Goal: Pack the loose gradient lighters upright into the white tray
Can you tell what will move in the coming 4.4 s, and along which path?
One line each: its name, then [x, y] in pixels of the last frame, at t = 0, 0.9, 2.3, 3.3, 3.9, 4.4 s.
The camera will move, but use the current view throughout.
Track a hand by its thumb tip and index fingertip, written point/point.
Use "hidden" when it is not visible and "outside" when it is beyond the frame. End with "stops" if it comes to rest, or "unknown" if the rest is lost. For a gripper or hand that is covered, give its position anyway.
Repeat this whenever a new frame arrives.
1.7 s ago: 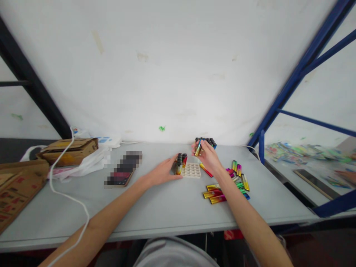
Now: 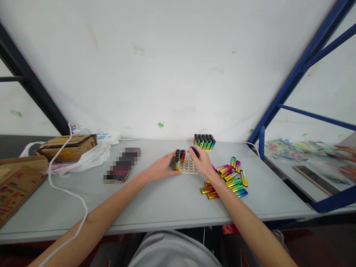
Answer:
blue-gold gradient lighter: [195, 152] [183, 156] [183, 157] stops
silver-gold gradient lighter: [209, 183] [209, 183] [209, 183] [209, 183] [211, 183] [210, 170]
right hand: [188, 149]/[191, 156] [183, 157]/[182, 154] [183, 156]/[182, 154] [184, 156]/[182, 154] [212, 178]/[209, 178] [212, 173]/[211, 170]

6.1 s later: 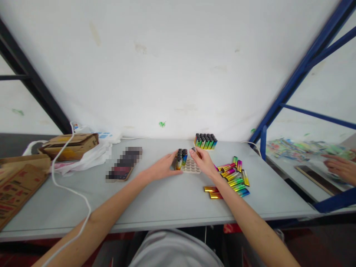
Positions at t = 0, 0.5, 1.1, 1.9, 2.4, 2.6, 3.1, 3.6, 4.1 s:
silver-gold gradient lighter: [195, 151] [198, 155] [198, 155] [189, 157] [185, 161] stops
right hand: [190, 150]/[197, 158] [192, 155]/[200, 161] [191, 155]/[200, 161] [187, 156]/[185, 156] [185, 160]/[183, 157] [185, 160]/[183, 157] [185, 161]/[183, 157] [186, 159]/[184, 155] [214, 176]/[211, 174]

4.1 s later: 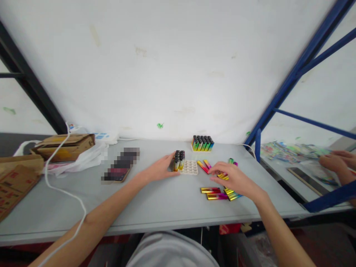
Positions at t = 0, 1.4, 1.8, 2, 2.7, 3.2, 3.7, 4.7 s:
magenta-gold gradient lighter: [216, 197] [198, 146] [191, 150] [193, 154] [192, 157] [192, 153] [181, 165] [181, 165]
right hand: [210, 177]/[208, 175] [196, 142]/[197, 146] [188, 147]/[188, 155] [185, 150]/[190, 161] [185, 154]/[190, 163] [186, 153]/[184, 155] [180, 164]/[180, 162] [205, 172]/[206, 170]

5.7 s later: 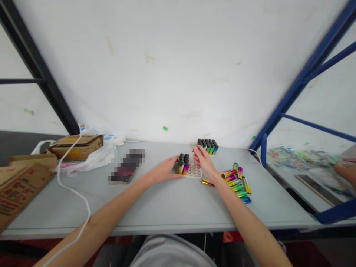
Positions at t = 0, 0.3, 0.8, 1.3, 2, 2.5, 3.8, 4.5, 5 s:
red-gold gradient lighter: [196, 153] [198, 158] [198, 158] [198, 155] [195, 157] [191, 160] stops
magenta-gold gradient lighter: [215, 172] [215, 172] [215, 172] [215, 172] hidden hidden [205, 154] [203, 156] [201, 153]
right hand: [193, 147]/[194, 153] [191, 154]/[196, 164] [191, 155]/[195, 164] [192, 153]/[192, 159] [189, 157]/[193, 162] [193, 163]/[192, 160] [199, 156]/[200, 152] [200, 150]/[197, 149] [196, 152]/[197, 150]

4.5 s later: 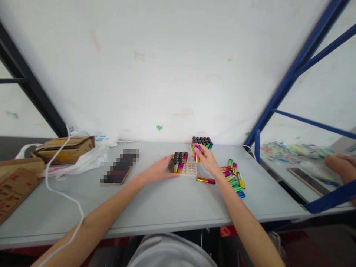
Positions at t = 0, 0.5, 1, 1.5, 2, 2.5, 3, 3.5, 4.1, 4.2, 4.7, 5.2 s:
magenta-gold gradient lighter: [197, 154] [195, 151] [196, 150] [197, 152] [192, 152] [195, 153] [195, 154] [194, 154] [189, 155] [188, 156] [185, 159] [185, 160]
right hand: [194, 148]/[192, 147] [190, 150]/[192, 148] [194, 147]/[194, 146] [194, 147]/[196, 149] [192, 148]/[189, 144] [195, 144]/[195, 159] [193, 146]/[196, 160] [193, 145]/[192, 158] [187, 153]/[190, 154] [186, 154]/[189, 155] [184, 157]/[186, 156] [185, 157]/[187, 157]

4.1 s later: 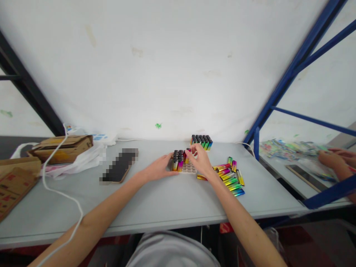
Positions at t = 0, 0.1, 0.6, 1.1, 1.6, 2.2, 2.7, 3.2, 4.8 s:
bunch of gradient lighters: [230, 177] [230, 177] [230, 177] [230, 177] [230, 177] [230, 178] [220, 169] [216, 165] [219, 166]
right hand: [187, 151]/[189, 152] [185, 152]/[188, 153] [184, 155]/[186, 155] [184, 155]/[186, 155] [197, 146]/[198, 146] [230, 177]/[227, 166] [217, 171]/[214, 165] [214, 164]/[212, 161] [197, 145]/[200, 158]

